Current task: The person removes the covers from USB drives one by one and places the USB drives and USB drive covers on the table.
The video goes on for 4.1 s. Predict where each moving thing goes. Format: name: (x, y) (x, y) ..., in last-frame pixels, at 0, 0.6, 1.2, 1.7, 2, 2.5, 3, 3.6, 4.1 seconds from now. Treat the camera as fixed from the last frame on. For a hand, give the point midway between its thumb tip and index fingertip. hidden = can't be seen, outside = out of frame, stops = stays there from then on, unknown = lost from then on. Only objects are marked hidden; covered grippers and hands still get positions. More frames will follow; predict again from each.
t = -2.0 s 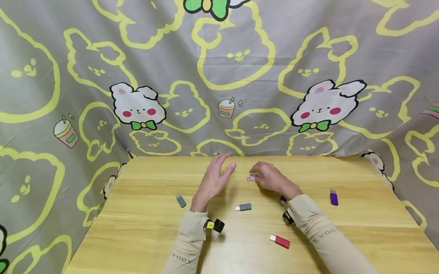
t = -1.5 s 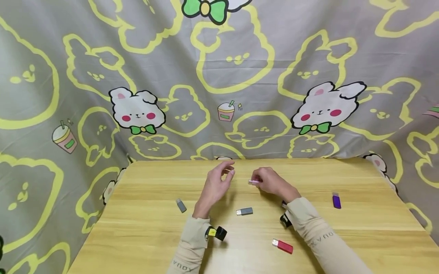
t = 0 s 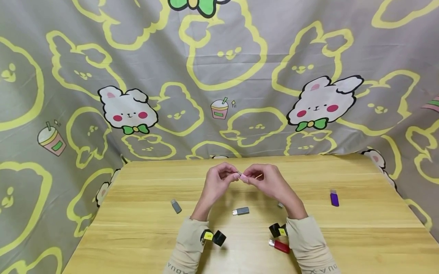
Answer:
pink USB drive: (244, 178) (255, 176) (247, 172) (246, 179) stops
clear USB cover: (239, 175) (220, 166) (223, 170) (227, 174) (228, 175) (234, 175) (237, 180) stops
left hand: (239, 175) (223, 166) (224, 169) (229, 173) (230, 175) (235, 175) (237, 180) (235, 173) (228, 172)
right hand: (242, 180) (255, 178) (248, 170) (250, 177) (249, 177) (259, 171) (285, 179) (286, 191) (281, 199)

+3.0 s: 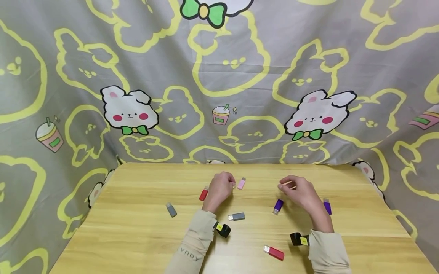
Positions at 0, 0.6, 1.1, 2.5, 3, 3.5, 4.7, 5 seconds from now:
purple USB drive: (278, 205) (278, 205) (278, 205) (267, 183) (261, 180) (258, 184) (270, 185) (268, 183)
clear USB cover: (276, 212) (276, 212) (275, 212) (265, 191) (255, 182) (252, 183) (232, 173) (223, 171)
left hand: (234, 185) (232, 178) (225, 177) (264, 195) (256, 183) (253, 182) (235, 173) (224, 170)
right hand: (280, 187) (281, 198) (276, 206) (266, 176) (264, 175) (258, 186) (270, 187) (267, 183)

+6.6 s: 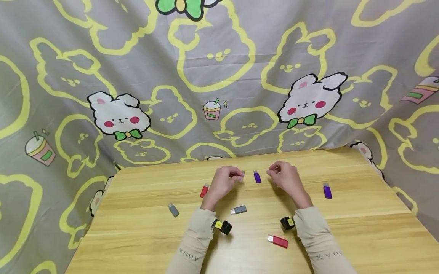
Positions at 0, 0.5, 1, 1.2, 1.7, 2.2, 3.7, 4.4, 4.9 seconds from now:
purple USB drive: (327, 191) (327, 191) (327, 191) (327, 191) (327, 192) (317, 182) (251, 184) stops
clear USB cover: (242, 177) (250, 180) stops
clear USB cover: (326, 184) (326, 184) (326, 184) (326, 184) (324, 185) (314, 181) (246, 184) stops
left hand: (243, 178) (252, 180) (251, 176) (243, 173) (219, 173) (218, 174) (249, 183) stops
right hand: (270, 172) (310, 169) (329, 176) (332, 181) (331, 185) (318, 187) (253, 186) (250, 189) (251, 189)

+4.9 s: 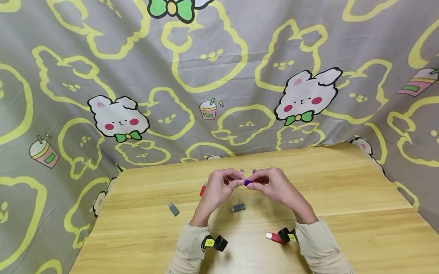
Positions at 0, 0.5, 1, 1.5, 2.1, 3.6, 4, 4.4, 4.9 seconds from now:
purple USB drive: (247, 183) (245, 183) (253, 179) (236, 174) (223, 176) stops
clear USB cover: (243, 182) (241, 183) (212, 171) (208, 173) (208, 174) (218, 178) (217, 178) (217, 178) hidden
left hand: (245, 181) (242, 183) (214, 171) (210, 173) (209, 175) (218, 176) (215, 172) (217, 172) (218, 175)
right hand: (248, 187) (246, 188) (254, 183) (236, 171) (226, 171) (255, 183) (236, 196) (233, 207) (237, 210)

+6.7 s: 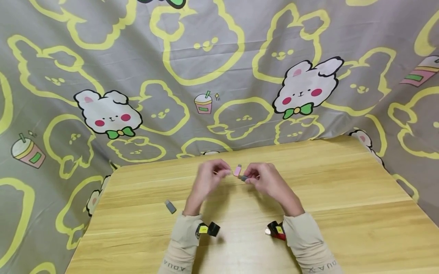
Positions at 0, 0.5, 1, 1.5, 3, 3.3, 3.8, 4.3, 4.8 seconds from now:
gray USB drive: (244, 178) (269, 166) stops
red USB drive: (276, 234) (276, 234) (276, 234) (276, 234) (276, 234) (276, 234) (275, 235) (265, 227) (258, 198)
clear USB cover: (229, 172) (218, 168) (224, 170) (243, 176) (269, 176) stops
clear USB cover: (268, 231) (268, 231) (268, 231) (268, 231) (268, 231) (268, 231) (267, 232) (261, 226) (254, 197)
left hand: (228, 171) (219, 167) (226, 170) (244, 176) (264, 166) (252, 162) (211, 165) (211, 168) (229, 176)
right hand: (246, 181) (270, 166) (274, 164) (274, 166) (281, 183) (279, 200) (274, 236) (267, 230) (256, 202)

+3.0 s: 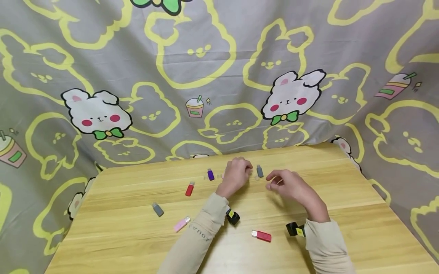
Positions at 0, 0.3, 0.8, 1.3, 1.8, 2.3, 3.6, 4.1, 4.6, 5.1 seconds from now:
red USB drive: (263, 236) (263, 236) (261, 237) (251, 229) (245, 201) (242, 192) (253, 186) (268, 184) (268, 192) (267, 194)
clear USB cover: (254, 233) (254, 233) (254, 234) (247, 228) (241, 200) (238, 190) hidden (205, 178) (224, 188) (248, 195)
left hand: (252, 169) (240, 166) (201, 168) (200, 170) (218, 178) (236, 192) unknown
right hand: (267, 186) (266, 203) (260, 238) (253, 232) (243, 204) (243, 195) (254, 187) (265, 181) (267, 189) (268, 190)

